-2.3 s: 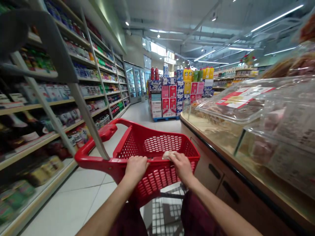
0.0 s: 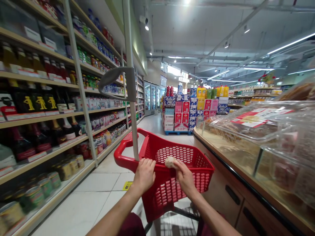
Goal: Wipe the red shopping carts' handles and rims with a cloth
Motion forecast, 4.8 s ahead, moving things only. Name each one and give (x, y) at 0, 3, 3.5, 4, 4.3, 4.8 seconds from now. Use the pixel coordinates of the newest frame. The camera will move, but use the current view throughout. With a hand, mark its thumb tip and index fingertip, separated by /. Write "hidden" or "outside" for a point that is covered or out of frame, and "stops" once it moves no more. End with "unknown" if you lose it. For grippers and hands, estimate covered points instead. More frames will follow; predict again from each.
pale patterned cloth: (170, 162) (189, 162) (207, 164) (197, 163) (202, 157) (199, 163)
right hand: (178, 171)/(171, 162) (200, 170)/(193, 163) (204, 170)/(197, 163) (201, 169)/(195, 164) (205, 163)/(200, 157) (204, 171)/(197, 164)

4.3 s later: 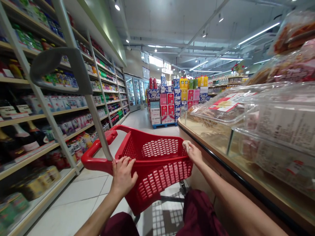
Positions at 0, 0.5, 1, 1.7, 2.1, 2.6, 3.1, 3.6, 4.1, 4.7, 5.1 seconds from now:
pale patterned cloth: (186, 146) (184, 152) (188, 152) (180, 151) (185, 153) (169, 155) (149, 157) (154, 160) (128, 161) (119, 156) (122, 154)
left hand: (135, 170)/(136, 160) (134, 171)/(136, 161) (135, 172)/(137, 160) (137, 172)/(139, 160) (137, 173)/(139, 161) (136, 174)/(139, 160) (135, 175)/(139, 161) (154, 164)/(154, 155) (127, 161)/(131, 160) (123, 164)/(130, 156) (126, 165)/(132, 156)
right hand: (189, 150)/(185, 146) (188, 159)/(181, 153) (190, 159)/(183, 153) (185, 159)/(178, 153) (186, 158)/(181, 152) (174, 161)/(168, 155) (160, 163)/(153, 157) (158, 171)/(155, 153) (174, 170)/(168, 158) (171, 173)/(163, 162) (173, 172)/(165, 162)

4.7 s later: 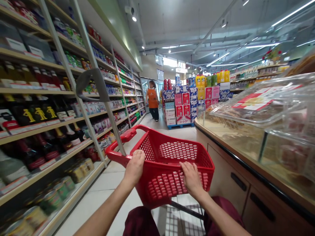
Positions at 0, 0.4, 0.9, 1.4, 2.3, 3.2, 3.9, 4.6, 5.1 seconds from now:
pale patterned cloth: (139, 154) (141, 152) (153, 158) (155, 159) (146, 156) (177, 171) (207, 164) (198, 157) (202, 165)
left hand: (143, 162)/(148, 155) (145, 163)/(150, 155) (148, 165)/(154, 157) (149, 164)/(154, 158) (144, 163)/(149, 154) (152, 162)/(150, 164) (157, 162)/(156, 163) stops
right hand: (188, 175)/(180, 163) (190, 175)/(181, 163) (190, 175)/(181, 165) (192, 174)/(183, 166) (194, 172)/(185, 165) (185, 173)/(177, 164) (205, 165)/(196, 159) (200, 162)/(195, 153) (204, 168)/(197, 160)

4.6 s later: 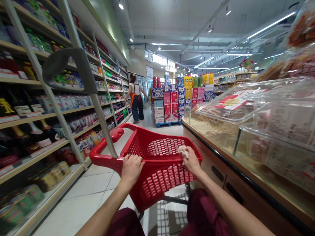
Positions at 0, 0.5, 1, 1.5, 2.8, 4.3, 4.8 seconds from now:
pale patterned cloth: (184, 153) (187, 161) (184, 160) (196, 158) (182, 156) (178, 156) (187, 154)
right hand: (185, 158)/(181, 149) (188, 163)/(182, 156) (189, 164)/(182, 158) (198, 164)/(196, 156) (190, 165)/(182, 156) (190, 164)/(181, 154) (193, 162)/(186, 153)

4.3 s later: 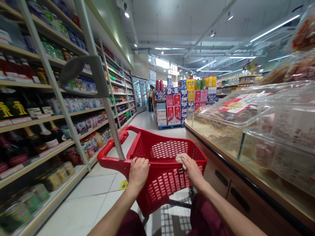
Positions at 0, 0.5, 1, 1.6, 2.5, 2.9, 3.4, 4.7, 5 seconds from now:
pale patterned cloth: (181, 159) (190, 157) (193, 156) (161, 160) (112, 144) (129, 161) (131, 168) (156, 185) (150, 180)
left hand: (149, 163)/(149, 164) (149, 163)/(151, 163) (151, 165)/(155, 159) (122, 167)/(124, 155) (111, 170)/(121, 156) (112, 171)/(122, 156) (113, 171)/(122, 155) (159, 188)/(162, 182) (158, 185)/(159, 183)
right hand: (193, 167)/(184, 157) (196, 165)/(189, 156) (195, 164)/(188, 156) (166, 164)/(159, 156) (122, 147)/(107, 144) (134, 172)/(123, 167) (139, 183)/(129, 178) (160, 184)/(157, 182) (157, 200)/(153, 183)

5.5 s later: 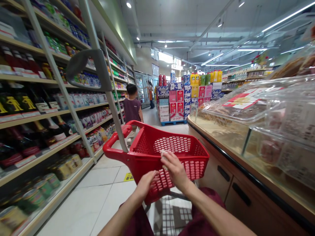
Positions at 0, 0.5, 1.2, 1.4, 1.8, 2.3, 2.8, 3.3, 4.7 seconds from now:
pale patterned cloth: (164, 156) (177, 155) (195, 157) (196, 170) (203, 165) (206, 159) (190, 153) (176, 180) (172, 156)
left hand: (156, 171)/(161, 172) (159, 171)/(160, 158) (159, 169)/(161, 161) (159, 169)/(161, 162) (159, 169)/(161, 164) (159, 170)/(161, 166) (159, 171)/(161, 168) (159, 172)/(161, 166) (142, 163)/(145, 152)
right hand: (165, 169)/(159, 165) (180, 171)/(174, 166) (199, 168)/(192, 160) (202, 170)/(195, 164) (210, 169)/(201, 160) (211, 164)/(205, 156) (195, 167)/(188, 160) (180, 174)/(173, 169) (174, 162)/(170, 160)

